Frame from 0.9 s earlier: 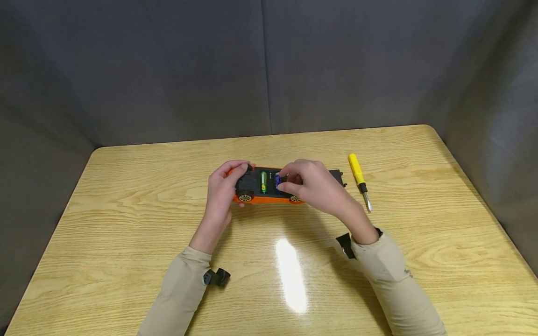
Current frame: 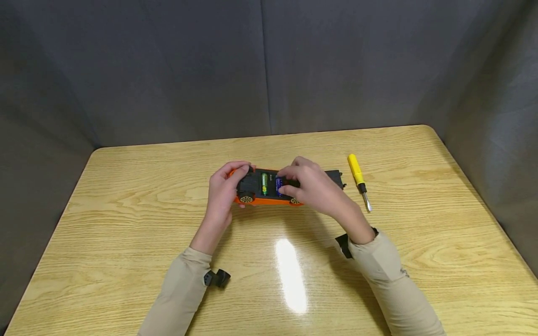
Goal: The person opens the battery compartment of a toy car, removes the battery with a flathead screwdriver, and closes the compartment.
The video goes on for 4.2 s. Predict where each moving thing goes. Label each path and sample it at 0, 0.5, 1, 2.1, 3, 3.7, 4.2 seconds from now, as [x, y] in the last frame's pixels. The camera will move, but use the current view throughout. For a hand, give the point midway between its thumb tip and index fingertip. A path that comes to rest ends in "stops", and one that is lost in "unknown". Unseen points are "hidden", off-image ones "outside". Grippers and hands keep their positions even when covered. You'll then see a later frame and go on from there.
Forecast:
blue battery: [279, 185] [280, 185] [280, 185] [282, 189] [278, 187] [285, 174] [287, 172]
right hand: [279, 183] [280, 185] [280, 185] [284, 176] [275, 180] [282, 167] [284, 163]

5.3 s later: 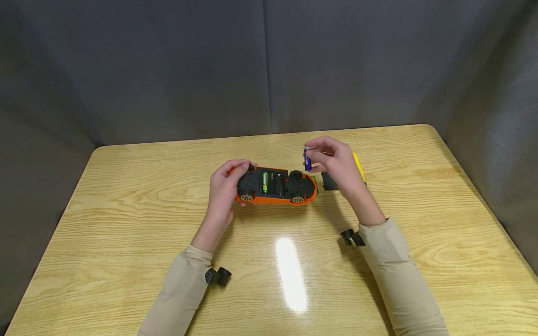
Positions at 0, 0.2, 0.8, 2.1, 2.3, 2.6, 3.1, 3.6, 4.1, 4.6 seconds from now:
orange toy car: [274, 186] [274, 186] [274, 185] [260, 182] [250, 180] stops
blue battery: [308, 160] [309, 159] [313, 160] [303, 178] [301, 178] [302, 179] [306, 181] [310, 182] [315, 180] [313, 176]
left hand: [252, 165] [252, 165] [252, 164] [237, 161] [227, 161] [226, 160] [227, 162] stops
right hand: [306, 151] [308, 150] [310, 154] [300, 170] [299, 170] [299, 171] [304, 173] [307, 174] [311, 172] [311, 168]

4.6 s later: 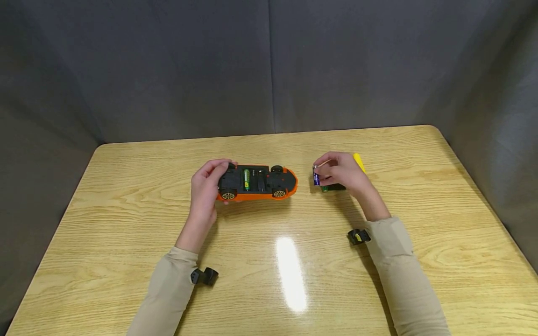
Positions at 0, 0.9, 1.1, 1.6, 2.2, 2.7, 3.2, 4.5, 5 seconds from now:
right hand: [313, 169] [314, 172] [314, 173] [315, 174] [316, 175] [315, 175] [314, 176] [320, 170] [315, 156]

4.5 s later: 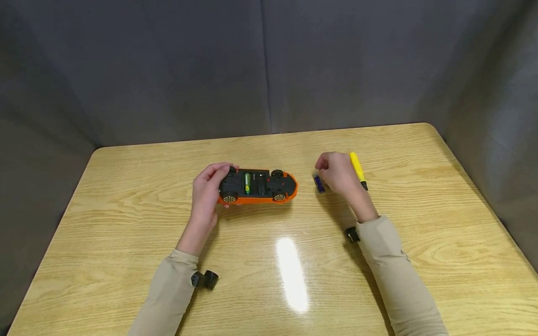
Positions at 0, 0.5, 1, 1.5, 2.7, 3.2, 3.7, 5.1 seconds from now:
right hand: [318, 170] [313, 157] [305, 157] [293, 164] [255, 173] [258, 174] [260, 170] [252, 174]

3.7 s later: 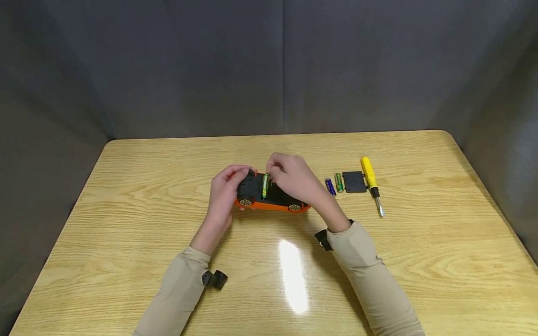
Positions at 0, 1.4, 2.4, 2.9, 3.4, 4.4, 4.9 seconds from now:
green battery: [265, 186] [264, 181] [275, 174] [280, 169] [285, 167] [317, 173] [335, 174]
right hand: [271, 172] [264, 175] [271, 165] [276, 159] [283, 155] [313, 163] [330, 163]

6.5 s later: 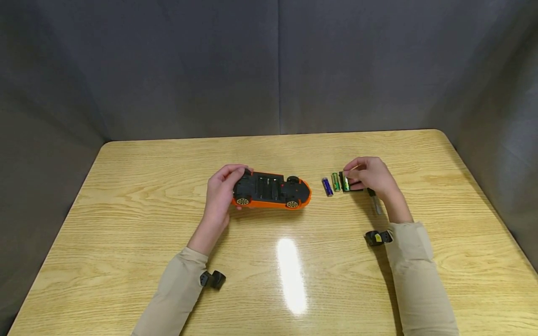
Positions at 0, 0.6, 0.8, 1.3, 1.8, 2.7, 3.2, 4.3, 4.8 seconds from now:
green battery: [346, 182] [344, 183] [343, 182] [340, 181] [340, 183] [331, 183] stops
yellow-handled screwdriver: [372, 193] [372, 193] [372, 193] [372, 193] [372, 193] [372, 193] [372, 193] [377, 157] [384, 159]
right hand: [341, 172] [339, 173] [339, 171] [339, 171] [338, 172] [341, 166] [350, 165] [352, 176] [352, 179]

